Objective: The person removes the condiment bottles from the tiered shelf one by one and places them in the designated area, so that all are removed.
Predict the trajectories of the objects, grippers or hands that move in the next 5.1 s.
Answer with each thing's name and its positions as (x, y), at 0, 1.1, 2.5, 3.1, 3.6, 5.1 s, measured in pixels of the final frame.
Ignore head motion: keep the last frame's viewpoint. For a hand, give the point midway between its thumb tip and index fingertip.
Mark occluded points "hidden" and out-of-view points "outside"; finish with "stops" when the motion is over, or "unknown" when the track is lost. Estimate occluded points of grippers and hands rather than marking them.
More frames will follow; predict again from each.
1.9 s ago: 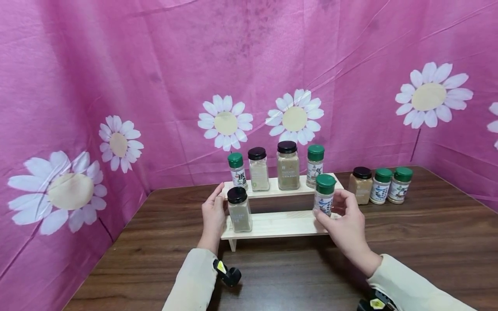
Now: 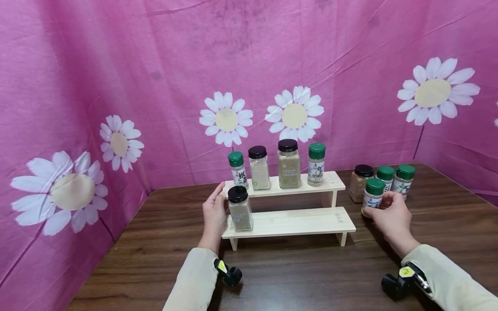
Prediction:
right hand: (382, 207) (382, 204) (349, 172) (298, 194) (266, 213) (243, 212)

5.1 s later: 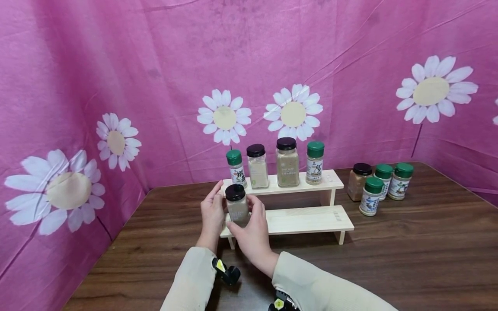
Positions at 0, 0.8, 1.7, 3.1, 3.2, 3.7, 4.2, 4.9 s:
black-capped square jar of pale gray spice: (238, 206) (238, 206) (249, 202) (285, 192) (288, 191) (305, 190) (324, 189) (353, 189)
right hand: (242, 210) (242, 209) (253, 205) (290, 196) (294, 195) (312, 193) (332, 193) (361, 192)

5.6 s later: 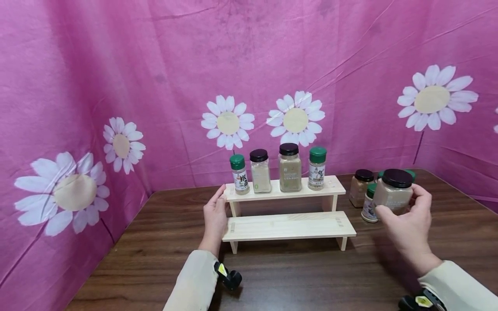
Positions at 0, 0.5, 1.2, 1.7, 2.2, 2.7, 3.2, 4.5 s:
black-capped square jar of pale gray spice: (391, 194) (413, 196) (405, 195) (401, 200) (398, 202) stops
right hand: (403, 196) (423, 198) (417, 197) (414, 203) (410, 204) (407, 205) (408, 205) (400, 164)

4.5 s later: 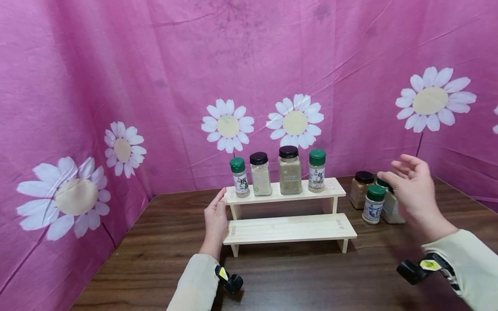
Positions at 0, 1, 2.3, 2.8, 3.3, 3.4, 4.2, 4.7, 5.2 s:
green-capped shaker with black-lettered white label: (317, 170) (317, 170) (316, 169) (317, 169) (326, 171) (332, 171) (378, 167) (409, 164) (432, 166)
right hand: (399, 166) (331, 168) (325, 170) (326, 168) (336, 170) (341, 170) (387, 164) (419, 161) (442, 163)

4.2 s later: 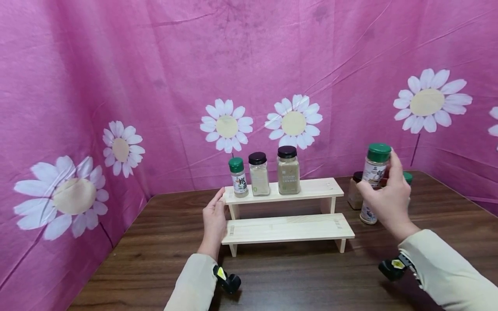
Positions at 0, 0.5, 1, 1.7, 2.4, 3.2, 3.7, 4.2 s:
green-capped shaker with black-lettered white label: (375, 168) (406, 165) (429, 167) (435, 180) (423, 194) (417, 200) stops
right hand: (384, 165) (415, 161) (439, 164) (443, 181) (432, 195) (426, 201) (428, 202) (424, 206)

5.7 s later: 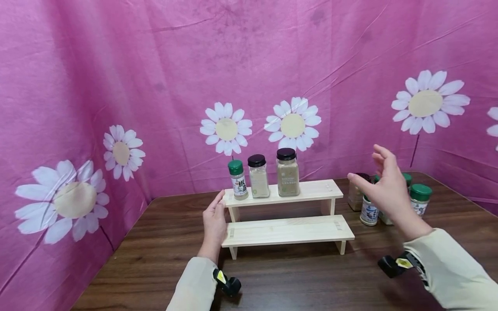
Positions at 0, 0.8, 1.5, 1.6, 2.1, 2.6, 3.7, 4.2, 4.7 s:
black-capped square jar of olive-brown spice: (287, 172) (287, 172) (287, 172) (288, 172) (287, 171) (287, 171) (291, 169) (295, 167) (308, 167)
right hand: (372, 159) (309, 175) (296, 176) (295, 177) (292, 175) (291, 175) (296, 172) (300, 170) (315, 171)

